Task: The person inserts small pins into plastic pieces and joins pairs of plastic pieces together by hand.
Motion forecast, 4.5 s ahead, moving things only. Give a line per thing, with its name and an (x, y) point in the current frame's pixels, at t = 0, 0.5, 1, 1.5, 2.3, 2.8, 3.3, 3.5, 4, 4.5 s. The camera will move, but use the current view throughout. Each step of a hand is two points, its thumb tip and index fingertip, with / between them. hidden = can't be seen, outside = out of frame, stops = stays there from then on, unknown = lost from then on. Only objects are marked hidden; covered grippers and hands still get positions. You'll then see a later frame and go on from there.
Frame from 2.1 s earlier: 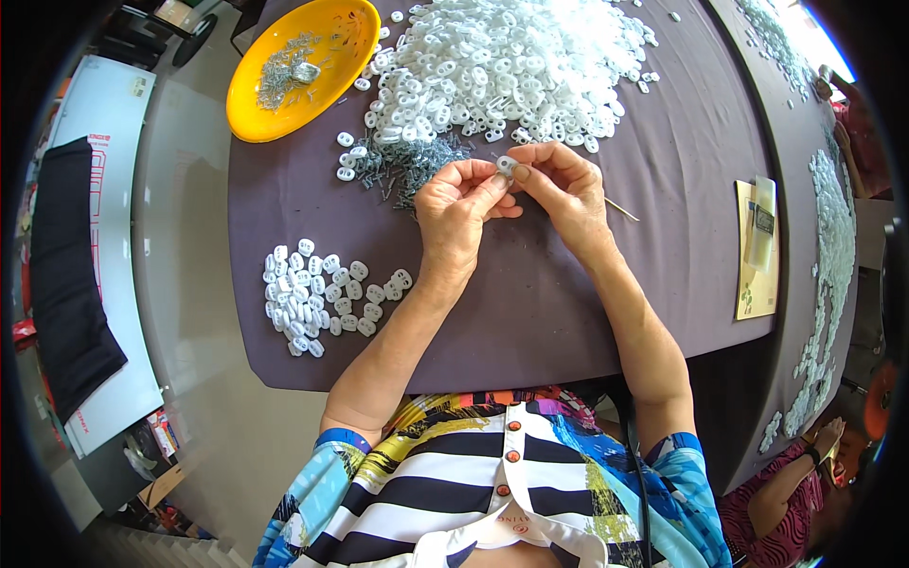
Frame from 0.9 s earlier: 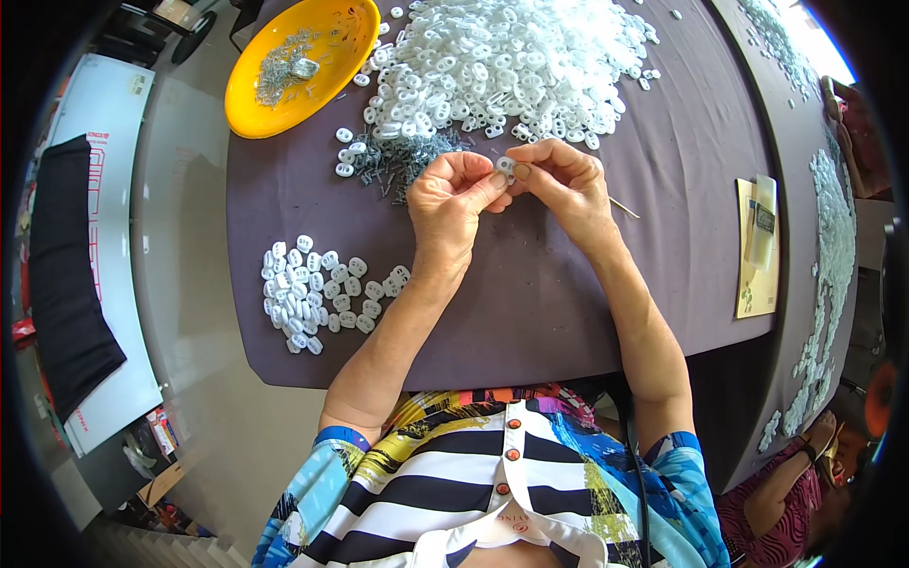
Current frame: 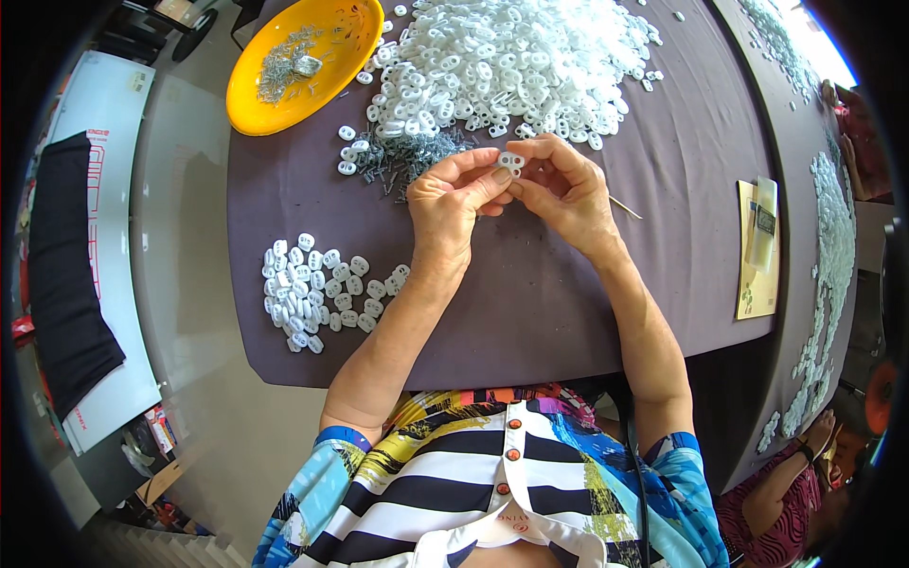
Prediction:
left hand: (504, 169)/(498, 154) (500, 163)/(499, 155) (499, 160)/(497, 165) (500, 160)/(505, 155) (502, 165)/(506, 167) (499, 163)/(508, 167) (496, 168)/(504, 174) stops
right hand: (517, 181)/(511, 151) (520, 185)/(510, 153) (521, 193)/(508, 160) (512, 186)/(505, 150) (511, 190)/(499, 156) (511, 189)/(501, 156) (507, 193)/(494, 162) (507, 193)/(495, 162) (511, 180)/(506, 137) (513, 183)/(509, 135)

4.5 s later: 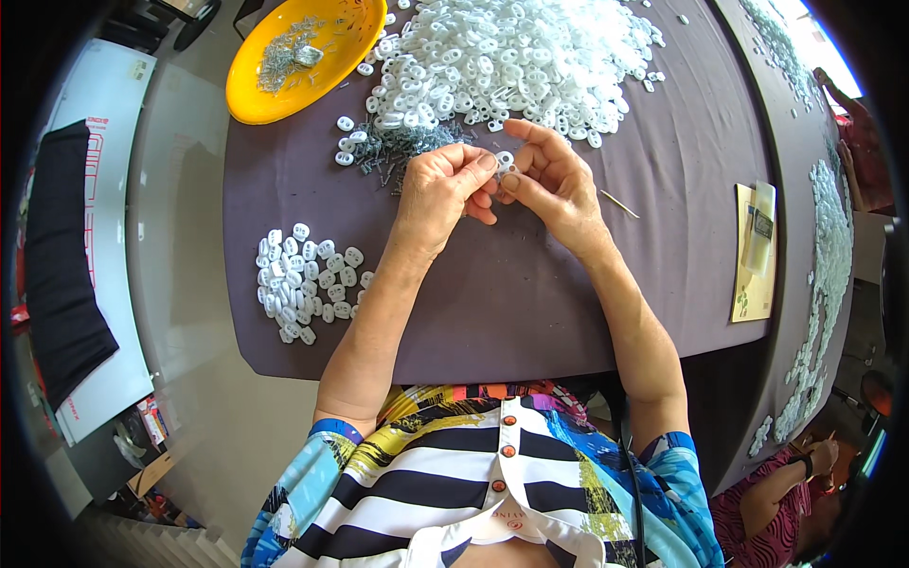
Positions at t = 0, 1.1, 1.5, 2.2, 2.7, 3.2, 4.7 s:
right hand: (510, 178)/(508, 130) (509, 180)/(507, 144) (506, 179)/(505, 145) (500, 186)/(490, 153) (499, 183)/(488, 151) (498, 185)/(489, 155) (504, 175)/(498, 152)

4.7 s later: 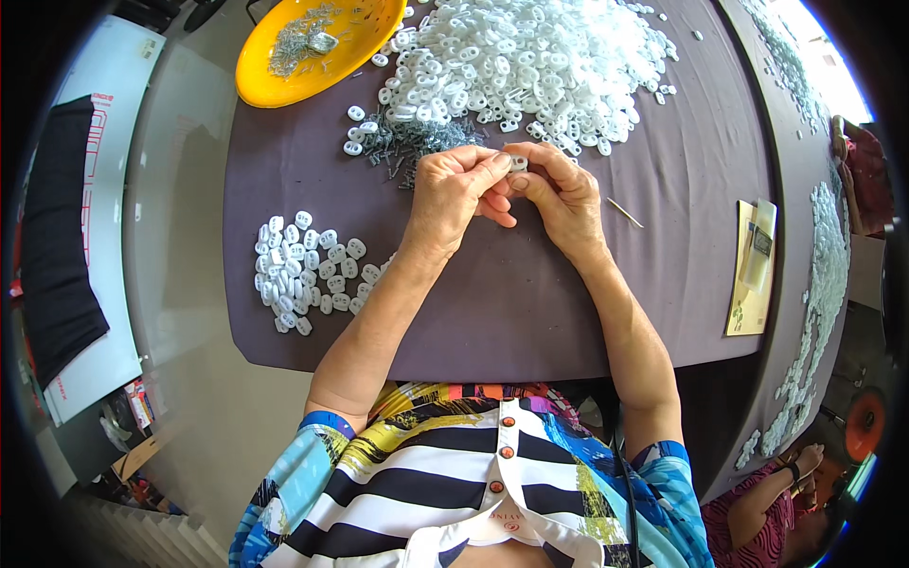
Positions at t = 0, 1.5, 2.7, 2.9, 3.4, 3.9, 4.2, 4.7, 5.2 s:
white oval plastic piece: (517, 163) (519, 168) (513, 157) (514, 156) (518, 147) (511, 139) (521, 150) stops
left hand: (507, 153)/(512, 165) (506, 161)/(517, 170) (502, 149)/(512, 164) (505, 153)/(514, 165) (511, 151)/(518, 154) (501, 137)/(512, 144) (509, 145)/(519, 154) stops
right hand: (514, 176)/(510, 152) (516, 177)/(511, 158) (517, 168)/(513, 147) (519, 167)/(513, 145) (519, 159)/(512, 141) (521, 156)/(510, 137) (522, 160)/(515, 134) stops

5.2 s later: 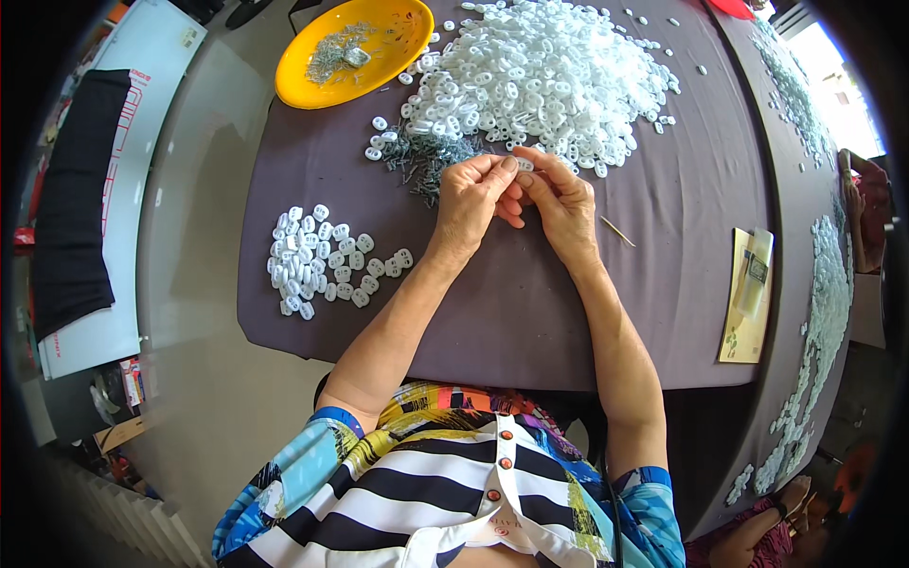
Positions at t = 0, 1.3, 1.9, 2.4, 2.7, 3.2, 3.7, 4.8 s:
white oval plastic piece: (524, 165) (502, 152) (508, 153) (507, 152) (507, 150) (487, 144) (446, 134) (482, 152)
wooden toothpick: (618, 231) (618, 231) (618, 231) (618, 231) (614, 229) (607, 226) (601, 223) (500, 150)
left hand: (513, 158)/(521, 174) (492, 146)/(508, 158) (499, 149)/(512, 159) (497, 149)/(511, 160) (497, 148)/(511, 159) (481, 144)/(492, 157) (439, 131)/(456, 142) (474, 152)/(490, 158)
right hand: (525, 174)/(519, 148) (563, 165)/(569, 127) (557, 165)/(549, 155) (540, 172)/(544, 130) (555, 168)/(561, 130) (591, 164)/(594, 163) (613, 227)/(618, 219) (516, 157)/(509, 141)

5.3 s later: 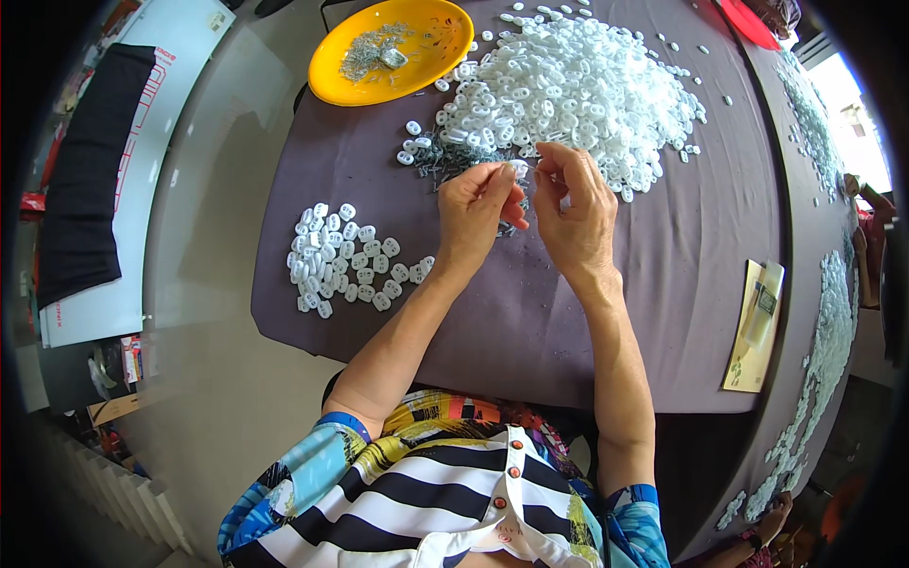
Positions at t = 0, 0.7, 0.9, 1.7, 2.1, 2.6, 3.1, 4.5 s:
white oval plastic piece: (517, 169) (439, 179) (378, 203) (360, 239) (355, 242) (355, 233) (358, 231) (465, 191)
wooden toothpick: (535, 168) (563, 171) (564, 178) hidden hidden hidden hidden (477, 205)
left hand: (511, 168)/(523, 174) (437, 173)/(441, 190) (372, 196)/(375, 209) (354, 236)/(344, 246) (351, 234)/(343, 245) (350, 230)/(343, 233) (359, 233)/(354, 229) (455, 196)/(456, 190)
right hand: (547, 174)/(544, 149) (578, 181)/(575, 173) (578, 182)/(575, 177) (578, 206)/(575, 206) (571, 206)/(573, 202) (559, 222)/(557, 221) (584, 199)/(585, 193) (486, 223)/(488, 218)

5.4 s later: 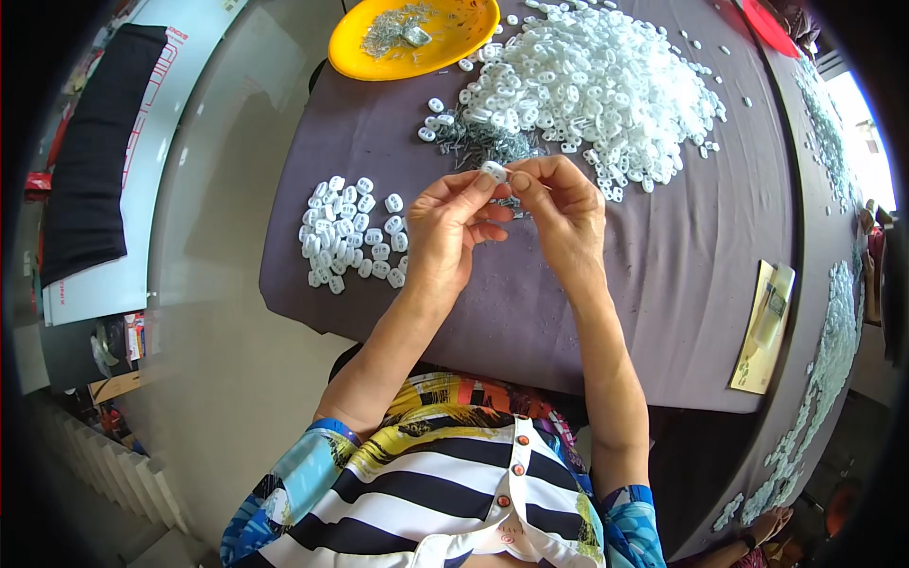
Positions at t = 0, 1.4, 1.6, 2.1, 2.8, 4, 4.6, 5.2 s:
white oval plastic piece: (493, 172) (435, 109) (445, 133) (513, 153) (540, 185) (528, 172) (517, 168) (503, 156)
wooden toothpick: (508, 172) (507, 180) (512, 167) (535, 165) (662, 169) (564, 154) (528, 175) (523, 168)
left hand: (484, 176)/(488, 175) (424, 111)/(431, 112) (436, 134)/(442, 134) (505, 156)/(508, 157) (529, 184)/(530, 187) (518, 174)/(521, 177) (505, 171)/(505, 169) (501, 162)/(494, 149)
right hand: (520, 174)/(516, 172) (512, 188)/(502, 192) (518, 177)/(509, 173) (545, 171)/(543, 170) (678, 166)/(675, 159) (579, 170)/(576, 165) (543, 183)/(542, 179) (539, 179)/(539, 177)

